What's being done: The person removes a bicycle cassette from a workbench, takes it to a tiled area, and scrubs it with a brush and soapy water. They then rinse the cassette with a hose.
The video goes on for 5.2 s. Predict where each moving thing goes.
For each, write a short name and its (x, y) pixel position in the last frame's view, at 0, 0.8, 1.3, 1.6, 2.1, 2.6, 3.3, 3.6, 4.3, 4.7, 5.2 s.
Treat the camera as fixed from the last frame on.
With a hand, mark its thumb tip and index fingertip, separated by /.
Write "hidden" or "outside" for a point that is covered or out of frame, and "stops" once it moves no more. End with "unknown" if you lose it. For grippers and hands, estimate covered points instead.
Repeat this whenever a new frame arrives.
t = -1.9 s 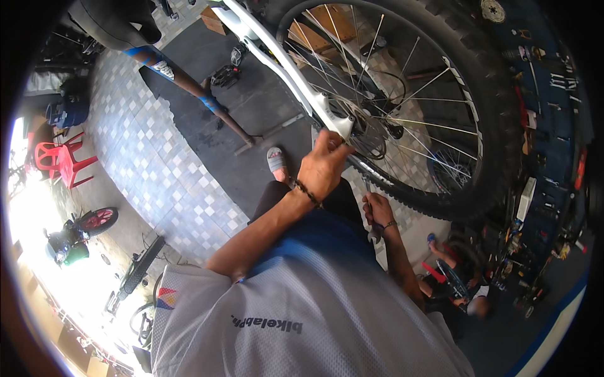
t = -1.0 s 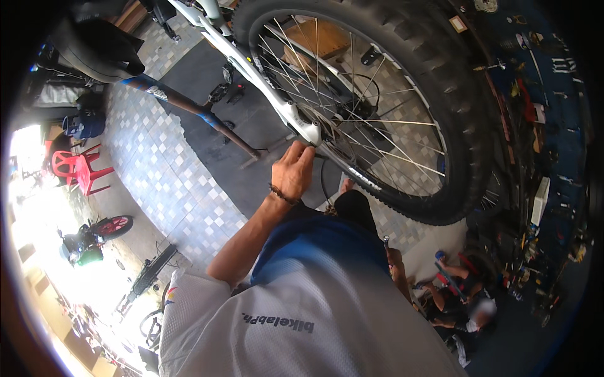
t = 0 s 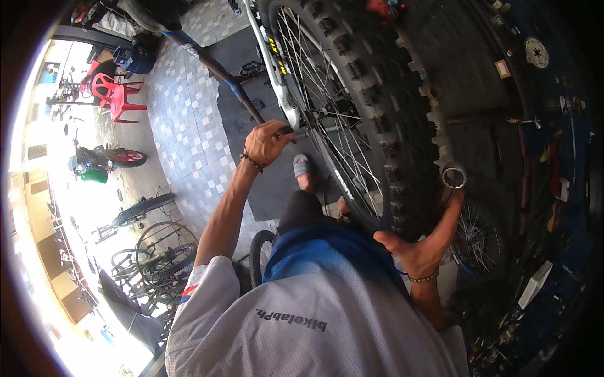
bicycle wheel with knobby black tyre and yellow lettering: (354, 113) (349, 112) (349, 109) (347, 110) (353, 111) (354, 112) (357, 102) (348, 96) (351, 103) (343, 102) (337, 99)
black thru-axle with lever: (286, 129) (296, 132) (297, 119) (295, 132) (300, 132) (304, 134) (327, 139) (329, 138) (328, 139) (320, 141) (310, 129)
silver combination wrench: (451, 188) (459, 195) (474, 183) (470, 182) (466, 197) (474, 191) (534, 192) (543, 118) (533, 96) (509, 101) (468, 78)
left hand: (290, 136)/(286, 130) (292, 130)/(288, 133) (296, 127)/(292, 119) (279, 129)/(288, 138) (294, 139)/(291, 126) (295, 125)/(300, 134) (305, 145)/(301, 129) (310, 133)/(299, 133) (307, 136)/(299, 124) (301, 135)/(292, 117) (301, 131)/(298, 119)
right hand: (386, 225)/(439, 185) (387, 237)/(466, 181) (402, 219)/(474, 176) (398, 219)/(468, 177) (397, 226)/(461, 188) (398, 216)/(477, 184) (463, 214)/(522, 193) (492, 163)/(554, 139) (497, 120)/(528, 88) (472, 119)/(504, 80) (421, 96)/(456, 46)

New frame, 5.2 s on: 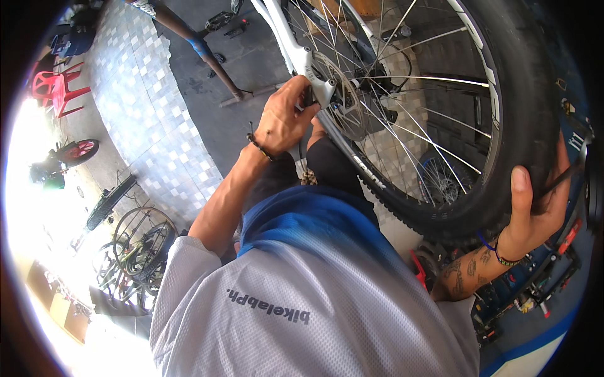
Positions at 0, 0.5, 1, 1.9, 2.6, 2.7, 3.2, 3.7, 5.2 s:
bicycle wheel with knobby black tyre and yellow lettering: (387, 87) (450, 139) (490, 195) (437, 142) (450, 153) (444, 156) (411, 106) (377, 89) (409, 113)
black thru-axle with lever: (309, 97) (297, 98) (293, 94) hidden hidden hidden (292, 84) hidden hidden
silver combination wrench: (559, 179) (558, 148) (537, 175) (448, 189) (468, 185) (469, 184) (468, 175) (454, 142) (464, 150)
left hand: (316, 110)/(311, 94) (303, 94)/(322, 116) (310, 102)/(310, 109) (240, 81)/(252, 102) (278, 104)/(272, 108) (275, 95)/(267, 97) (275, 127)/(276, 131) (296, 169)/(293, 168) (302, 171)/(299, 171)
right hand: (522, 164)/(555, 128) (512, 147)/(544, 99) (499, 213)/(531, 141) (456, 239)/(430, 190) (474, 226)/(442, 188) (475, 226)/(439, 186) (472, 186)/(443, 160) (445, 155)/(433, 150) (459, 157)/(439, 153)

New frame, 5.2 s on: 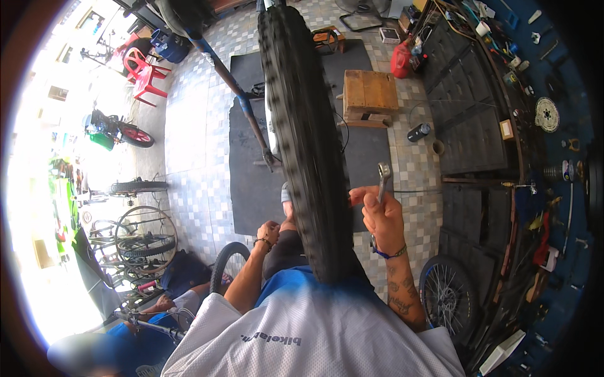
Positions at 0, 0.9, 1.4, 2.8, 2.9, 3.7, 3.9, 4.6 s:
bicycle wheel with knobby black tyre and yellow lettering: (307, 146) (317, 143) (314, 139) (321, 126) (322, 130) (291, 117) (250, 87) (268, 95)
black thru-axle with lever: hidden (267, 149) (271, 147) (277, 138) (278, 140) (270, 154) (271, 155) (273, 158)
silver combination wrench: (381, 191) hidden hidden hidden hidden (435, 73) outside outside
left hand: (278, 225)/(277, 226) (270, 169)/(254, 139) (264, 158)/(262, 151) (263, 160)/(261, 155) (263, 158)/(261, 153) (256, 130)/(265, 151) (263, 143)/(270, 161) (265, 148)/(280, 162)
right hand: (368, 195)/(353, 195) (353, 224)/(343, 221) (360, 227)/(335, 223) (346, 239)/(327, 237) (344, 241)/(327, 237) (395, 91)/(387, 93) outside (268, 13)/(282, 1)

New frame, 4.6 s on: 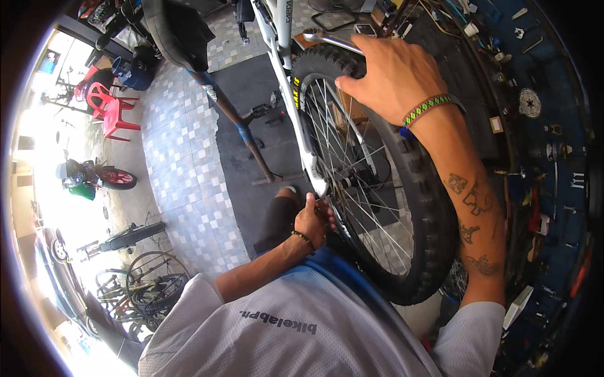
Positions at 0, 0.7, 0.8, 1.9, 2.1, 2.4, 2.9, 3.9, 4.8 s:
bicycle wheel with knobby black tyre and yellow lettering: (368, 179) (392, 188) (393, 186) (374, 160) (368, 172) (374, 181) (375, 188) stops
silver combination wrench: (338, 42) (310, 43) (314, 41) (388, 145) (381, 159) (391, 176) (399, 191) (401, 198) (403, 195)
left hand: (311, 193)/(327, 203) (304, 198)/(314, 213) (306, 197)/(315, 211) (327, 205)/(315, 204) (307, 196)/(308, 207) (315, 213)/(311, 208) (310, 205)/(314, 201) (302, 201)/(312, 198) (299, 202)/(311, 201)
right hand: (352, 72)/(361, 53) (328, 54)/(332, 54) (330, 54)/(334, 54) (369, 111)/(362, 104) (362, 122)/(356, 110) (377, 131)/(373, 118) (393, 146)/(387, 132) (404, 152)/(395, 142) (404, 150)/(391, 143)

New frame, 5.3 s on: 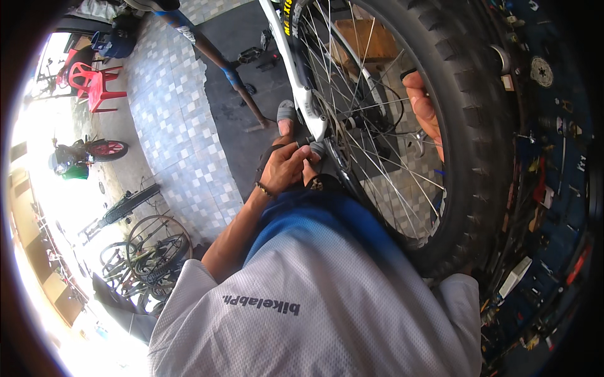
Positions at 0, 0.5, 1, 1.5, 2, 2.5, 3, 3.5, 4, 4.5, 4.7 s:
bicycle wheel with knobby black tyre and yellow lettering: (389, 126) (397, 139) (394, 137) (394, 139) (401, 153) (416, 159) (341, 140) (330, 153) (359, 164) (391, 185) (432, 188)
black thru-axle with lever: (308, 143) (313, 140) (304, 137) (280, 151) (225, 129) (316, 66) (279, 82) (253, 96) (336, 177) (331, 190) (347, 205)
silver combination wrench: (420, 138) (431, 150) (425, 151) (427, 153) (505, 111) (480, 102) (371, 94) (364, 97) (412, 155) (401, 195) (428, 185)
left hand: (305, 145)/(308, 158) (304, 162)/(319, 156) (289, 141)/(299, 131) (261, 164)/(261, 172) (226, 123)/(266, 108) (354, 17)/(386, 42) (303, 57)/(301, 32) (272, 99)/(272, 89) (346, 172)/(342, 155) (339, 176)/(340, 169) (367, 196)/(363, 198)
right hand: (421, 76)/(400, 70) (431, 85)/(407, 79) (429, 83)/(401, 78) (434, 89)/(404, 86) (450, 106)/(418, 98) (461, 119)/(434, 109) (369, 99)/(359, 104) (362, 104)/(356, 112) (403, 165)/(396, 158) (400, 205)/(408, 185) (427, 195)/(433, 179)

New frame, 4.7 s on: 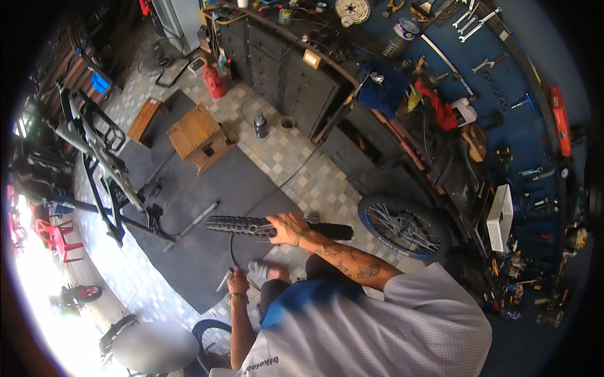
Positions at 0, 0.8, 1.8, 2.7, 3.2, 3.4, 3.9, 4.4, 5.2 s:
bicycle wheel with knobby black tyre and yellow lettering: (276, 228) (338, 155) (338, 132) (346, 122) (344, 119) (345, 121) (342, 115) stops
black thru-axle with lever: (225, 280) (293, 38) (271, 71) (313, 184) (309, 188) (313, 191) (319, 176) hidden hidden
silver combination wrench: (268, 227) (339, 167) (343, 151) (351, 138) (347, 139) (350, 141) (350, 144) (414, 117) (405, 109)
left hand: (238, 265)/(242, 267) (275, 56)/(275, 52) (269, 80)/(268, 79) (299, 194)/(299, 191) (293, 198)/(292, 197) (300, 201)/(296, 200) (305, 183)/(306, 180) (330, 34)/(332, 42) (347, 33)/(348, 36)
right hand: (273, 237)/(272, 219) (338, 180)/(343, 167) (346, 157)/(349, 149) (349, 147)/(358, 138) (348, 148)/(357, 140) (348, 150)/(359, 143) (346, 145)/(357, 140) (408, 120)/(413, 119) (326, 230)/(339, 230)

